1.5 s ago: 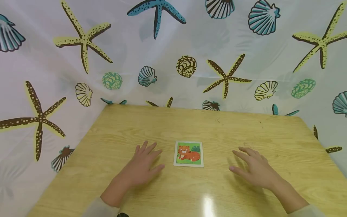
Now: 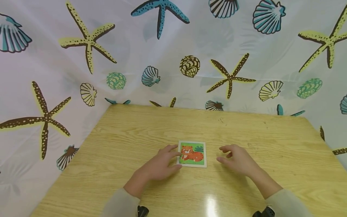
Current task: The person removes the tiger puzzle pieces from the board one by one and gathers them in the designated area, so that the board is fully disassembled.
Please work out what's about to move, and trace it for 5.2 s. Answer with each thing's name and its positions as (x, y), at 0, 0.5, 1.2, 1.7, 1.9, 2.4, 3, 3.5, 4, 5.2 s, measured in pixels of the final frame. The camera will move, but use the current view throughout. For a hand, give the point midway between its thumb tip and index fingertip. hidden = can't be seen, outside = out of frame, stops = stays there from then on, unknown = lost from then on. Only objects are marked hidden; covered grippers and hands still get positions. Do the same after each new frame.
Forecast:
green puzzle piece with blue leaves: (199, 148) (199, 148) (199, 148) (199, 148) (199, 148) (199, 148) (199, 148) (200, 148) (199, 148) (207, 145)
left hand: (172, 154) (178, 154) (186, 155) (187, 154) (188, 154) (187, 154) (187, 154) (186, 154) stops
right hand: (204, 149) (198, 148) (191, 145) (190, 145) (190, 145) (190, 146) (191, 145) (190, 146) (191, 145) (195, 140)

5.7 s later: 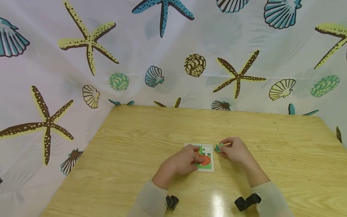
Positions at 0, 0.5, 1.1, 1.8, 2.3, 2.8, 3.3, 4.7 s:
right hand: (205, 142) (207, 144) (207, 145) (207, 142) (198, 147) (196, 153) stops

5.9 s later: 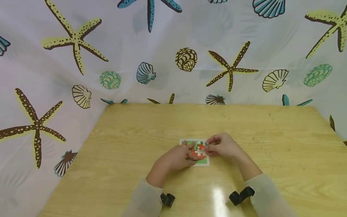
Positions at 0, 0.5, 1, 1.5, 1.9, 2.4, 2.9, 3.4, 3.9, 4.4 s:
orange puzzle piece with teal and green edge: (202, 146) (208, 143) (216, 140) (222, 140) (224, 142) (225, 144) (224, 143) (224, 142) hidden hidden
right hand: (193, 142) (198, 137) (206, 134) (210, 134) (212, 135) (213, 137) (213, 137) (213, 136) (202, 140) (195, 145)

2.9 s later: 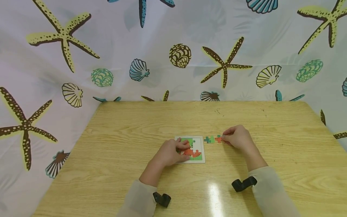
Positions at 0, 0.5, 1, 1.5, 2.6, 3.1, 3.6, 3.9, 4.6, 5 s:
orange and green corner puzzle piece: (198, 156) (198, 156) (198, 156) (198, 156) (198, 156) (197, 156) (197, 156) (197, 156) (199, 152) (204, 145)
right hand: (208, 134) (208, 132) (197, 137) (190, 142) (188, 150) (187, 149) (187, 149) (188, 148) (188, 145) (191, 140)

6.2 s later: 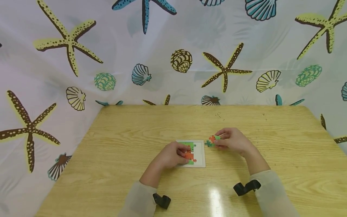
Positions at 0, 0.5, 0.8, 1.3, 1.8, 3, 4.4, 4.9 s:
orange and green corner puzzle piece: (215, 139) (219, 140) (224, 139) (230, 141) (233, 143) (233, 142) hidden (234, 143)
right hand: (202, 136) (206, 134) (210, 134) (216, 136) (219, 138) (220, 138) (199, 138) (186, 142)

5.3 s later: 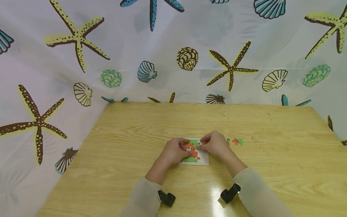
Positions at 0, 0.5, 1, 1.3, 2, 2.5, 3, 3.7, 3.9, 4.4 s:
green puzzle piece with orange tiger ear: (194, 143) (194, 143) (194, 142) (193, 142) (195, 139) (201, 137) (203, 139) (206, 138) (207, 138) (212, 140)
right hand: (187, 141) (186, 142) (186, 141) (187, 140) (189, 136) (192, 133) (195, 134) (198, 133) (199, 133) (203, 135)

